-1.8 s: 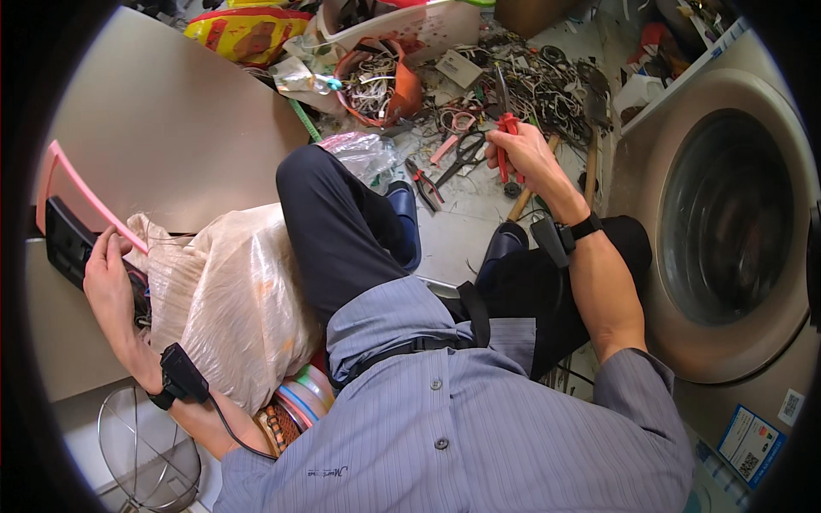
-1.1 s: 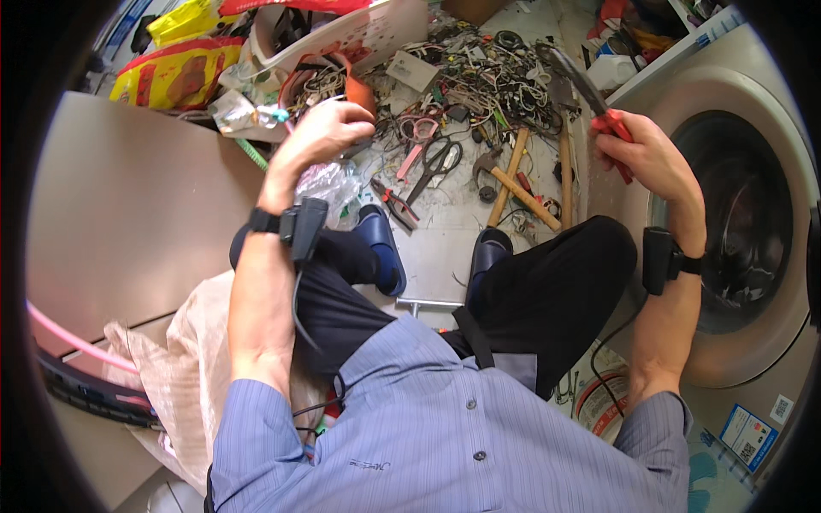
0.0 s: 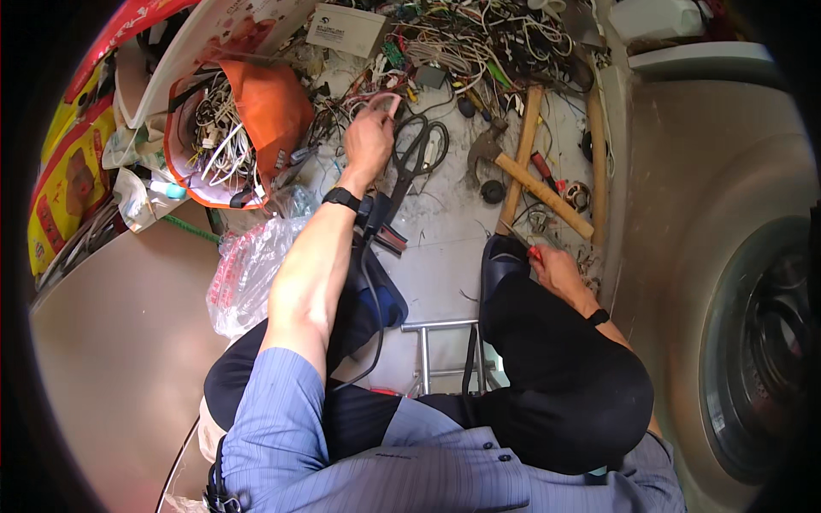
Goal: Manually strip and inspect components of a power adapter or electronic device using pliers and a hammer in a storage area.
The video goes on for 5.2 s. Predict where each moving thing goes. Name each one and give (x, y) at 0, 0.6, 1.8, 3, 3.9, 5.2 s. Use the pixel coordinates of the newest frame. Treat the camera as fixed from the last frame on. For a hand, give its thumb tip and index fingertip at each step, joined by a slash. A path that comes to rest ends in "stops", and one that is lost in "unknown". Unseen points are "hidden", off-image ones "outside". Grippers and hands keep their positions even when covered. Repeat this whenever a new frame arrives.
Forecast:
pink smartwatch: (382, 104) (376, 128) (401, 151) (436, 154) (439, 152) (477, 164)
claw hammer with wooden handle: (523, 178) (523, 178) (512, 173) (481, 164) (482, 182) (552, 191)
pink watch strap: (369, 108) (377, 168) (364, 133) (421, 154) (424, 153) (434, 158)
left hand: (391, 116)/(388, 112) (376, 141)/(373, 140) (391, 156)/(393, 153) (423, 162)/(424, 161) (430, 166)/(428, 167) (432, 129)/(435, 127)
right hand: (533, 258)/(537, 252) (534, 254)/(541, 246) (543, 204)/(549, 188) (496, 198)/(509, 193) (495, 205)/(508, 200) (549, 229)/(554, 233)

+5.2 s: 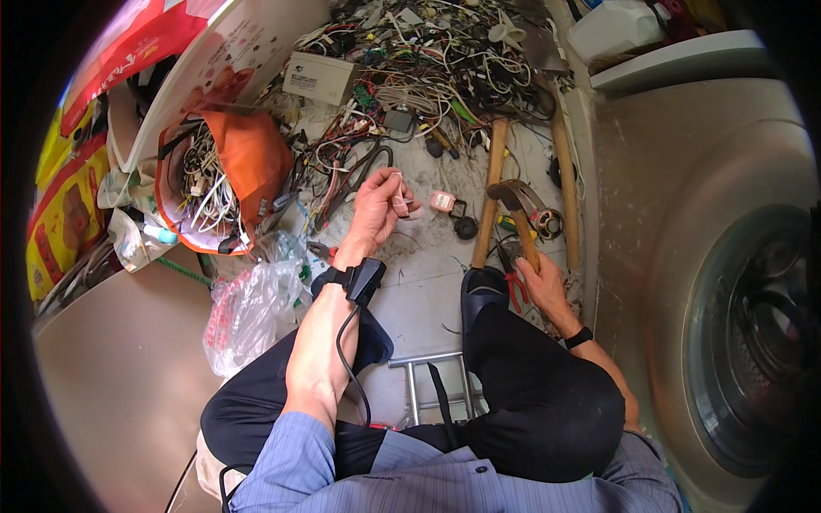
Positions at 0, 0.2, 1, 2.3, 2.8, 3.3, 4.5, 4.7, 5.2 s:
pink smartwatch: (443, 201) (444, 202) (447, 206) (388, 191) (369, 192) (370, 192) (270, 500) (265, 486) (266, 443)
pink watch strap: (400, 199) (429, 196) hidden (378, 223) (369, 227) (370, 227) (291, 436) (293, 438) (304, 413)
left hand: (397, 171)/(400, 168) (441, 197)/(438, 183) (442, 202)/(442, 190) (380, 187)/(392, 186) (365, 188)/(376, 183) (363, 188)/(376, 184) (231, 410)/(273, 377) (241, 408)/(283, 386) (244, 369)/(294, 324)
right hand: (520, 256)/(526, 259) (520, 258)/(524, 261) (521, 270)/(528, 272) (466, 249)/(468, 247) (460, 239)/(459, 235) (459, 230)/(463, 225) (291, 422)/(247, 352) (308, 413)/(263, 343) (314, 325)/(293, 298)

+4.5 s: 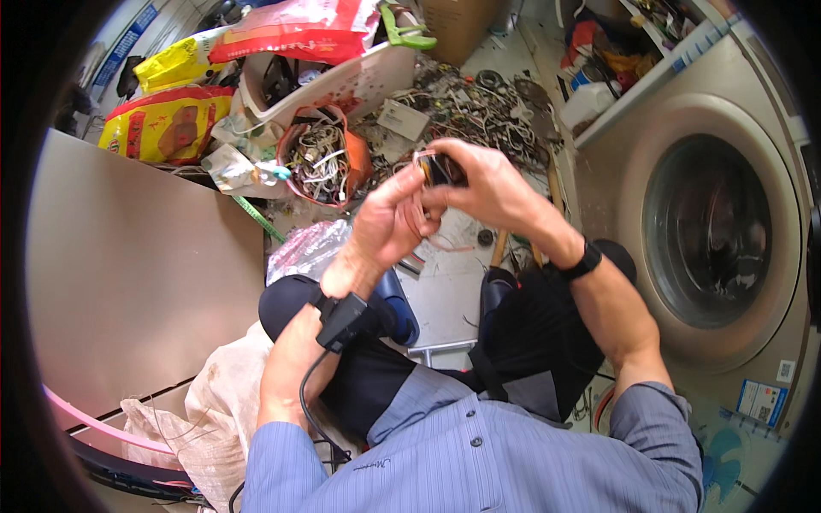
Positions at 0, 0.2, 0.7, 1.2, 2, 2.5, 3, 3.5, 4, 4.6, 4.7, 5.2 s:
pink smartwatch: (437, 169) (433, 176) (434, 175) (450, 177) (443, 181) (442, 188) (438, 188) (426, 187) (424, 191) (434, 188) stops
pink watch strap: (413, 215) (415, 220) (423, 219) (441, 227) (425, 224) (429, 242) (434, 236) (424, 235) (427, 245) (431, 249) (429, 247) (426, 243)
left hand: (414, 160)/(439, 156) (412, 169)/(437, 167) (413, 164)/(443, 156) (437, 176)/(448, 158) (426, 172)/(444, 168) (440, 189)/(440, 179) (433, 185)/(441, 177) (418, 183)/(426, 175) (417, 187)/(425, 181) (436, 190)/(447, 192) (437, 192)/(449, 193) (437, 200)/(451, 195)
right hand: (430, 188)/(433, 145) (431, 202)/(431, 154) (456, 152)/(442, 152) (459, 161)/(454, 154) (454, 178)/(444, 161) (463, 187)/(442, 175) (465, 179)/(453, 173) (447, 188)/(453, 171) (446, 196)/(445, 185) (450, 184)/(447, 181) (453, 174)/(449, 183) (453, 172)/(448, 187)

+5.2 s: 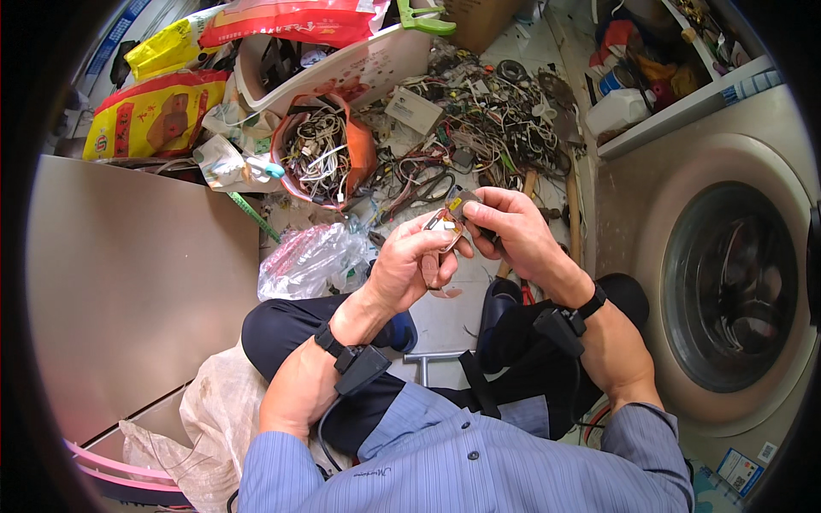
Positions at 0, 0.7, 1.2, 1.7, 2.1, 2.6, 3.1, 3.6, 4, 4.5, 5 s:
pink smartwatch: (449, 218) (458, 208) (418, 232) (384, 250) (418, 274) (475, 235) (459, 218) (470, 212) (473, 212) (462, 232) (518, 185)
pink watch strap: (431, 268) (397, 250) (211, 397) outside hidden hidden hidden hidden hidden hidden hidden
tiny electronic component: hidden hidden hidden hidden hidden hidden hidden hidden hidden (485, 217) (735, 355)
left hand: (446, 230)/(463, 223) (375, 220)/(405, 194) (159, 393)/(111, 303) outside/(132, 509) (367, 246)/(379, 226) (466, 202)/(488, 204) (449, 191)/(470, 185) (459, 197)/(474, 193) (459, 196)/(474, 193) (451, 196)/(470, 195) (503, 157)/(523, 156)
right hand: (468, 198)/(461, 214) (484, 183)/(478, 194) (427, 203)/(423, 215) (398, 215)/(399, 226) (434, 243)/(428, 250) (506, 210)/(500, 195) (494, 211)/(498, 195) (477, 237)/(481, 225) (483, 238)/(484, 228) (497, 208)/(487, 214) (734, 366)/(740, 361)

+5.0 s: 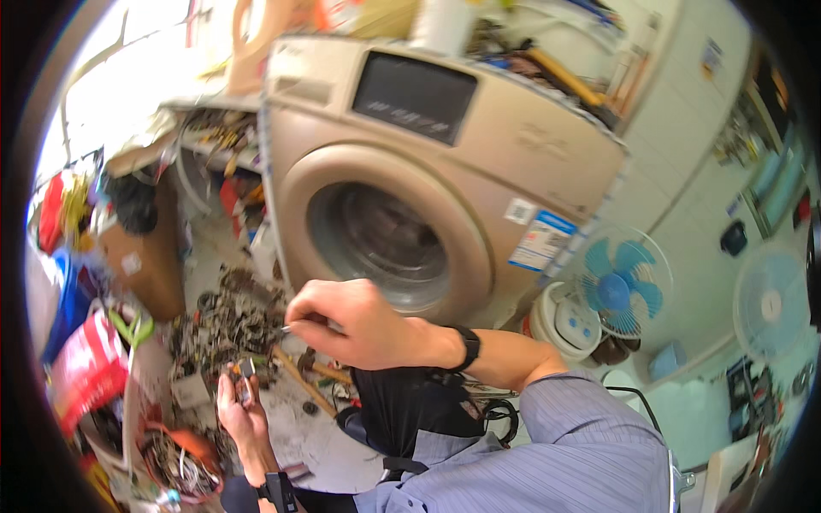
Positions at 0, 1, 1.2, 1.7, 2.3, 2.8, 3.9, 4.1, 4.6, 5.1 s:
pink smartwatch: (242, 377) (220, 413) (228, 413) (230, 414) (228, 408) (239, 412) (235, 430) stops
tiny electronic component: (286, 330) (607, 113) (625, 129) (638, 112) (590, 110) hidden hidden hidden hidden hidden
left hand: (222, 375)/(228, 363) (201, 395)/(211, 392) (209, 397)/(217, 395) (209, 396)/(219, 394) (211, 391)/(222, 391) (221, 397)/(230, 395) (218, 423)/(226, 416) (227, 426)/(233, 417) (239, 428)/(232, 413) (233, 428)/(224, 411)
right hand: (299, 328)/(301, 321) (617, 117)/(612, 116) (635, 133)/(636, 129) (643, 115)/(642, 113) (594, 109)/(593, 108) (648, 109)/(640, 106) (234, 405)/(232, 408) (236, 409)/(238, 413) (240, 412)/(230, 408) (251, 427)/(233, 416)

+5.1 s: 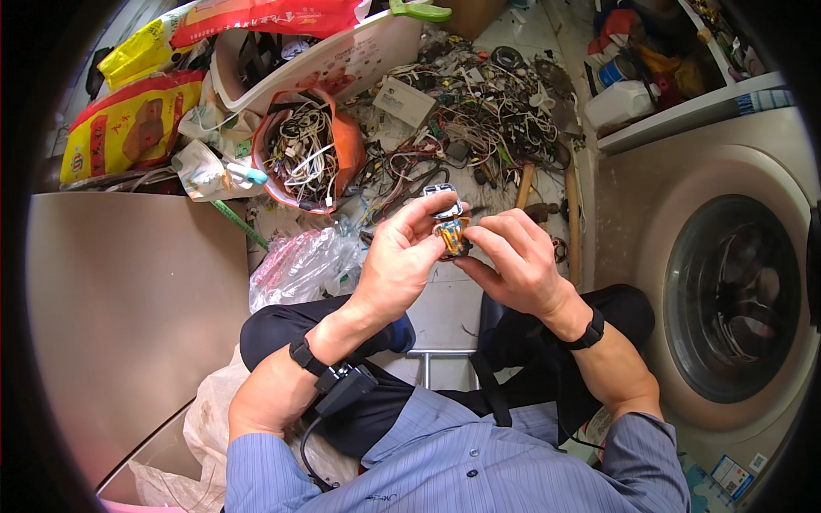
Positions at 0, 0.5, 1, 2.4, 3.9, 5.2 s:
pink smartwatch: (450, 235) (461, 242) (456, 246) (450, 246) (471, 254) (467, 250)
left hand: (445, 226)/(453, 192) (450, 238)/(462, 198) (443, 249)/(458, 197) (445, 237)/(454, 208) (462, 247)/(472, 243) (459, 250)/(460, 259)
right hand: (467, 253)/(472, 228) (471, 249)/(480, 222) (466, 252)/(471, 232) (477, 265)/(464, 248) (492, 234)/(486, 225) (477, 245)/(473, 247)

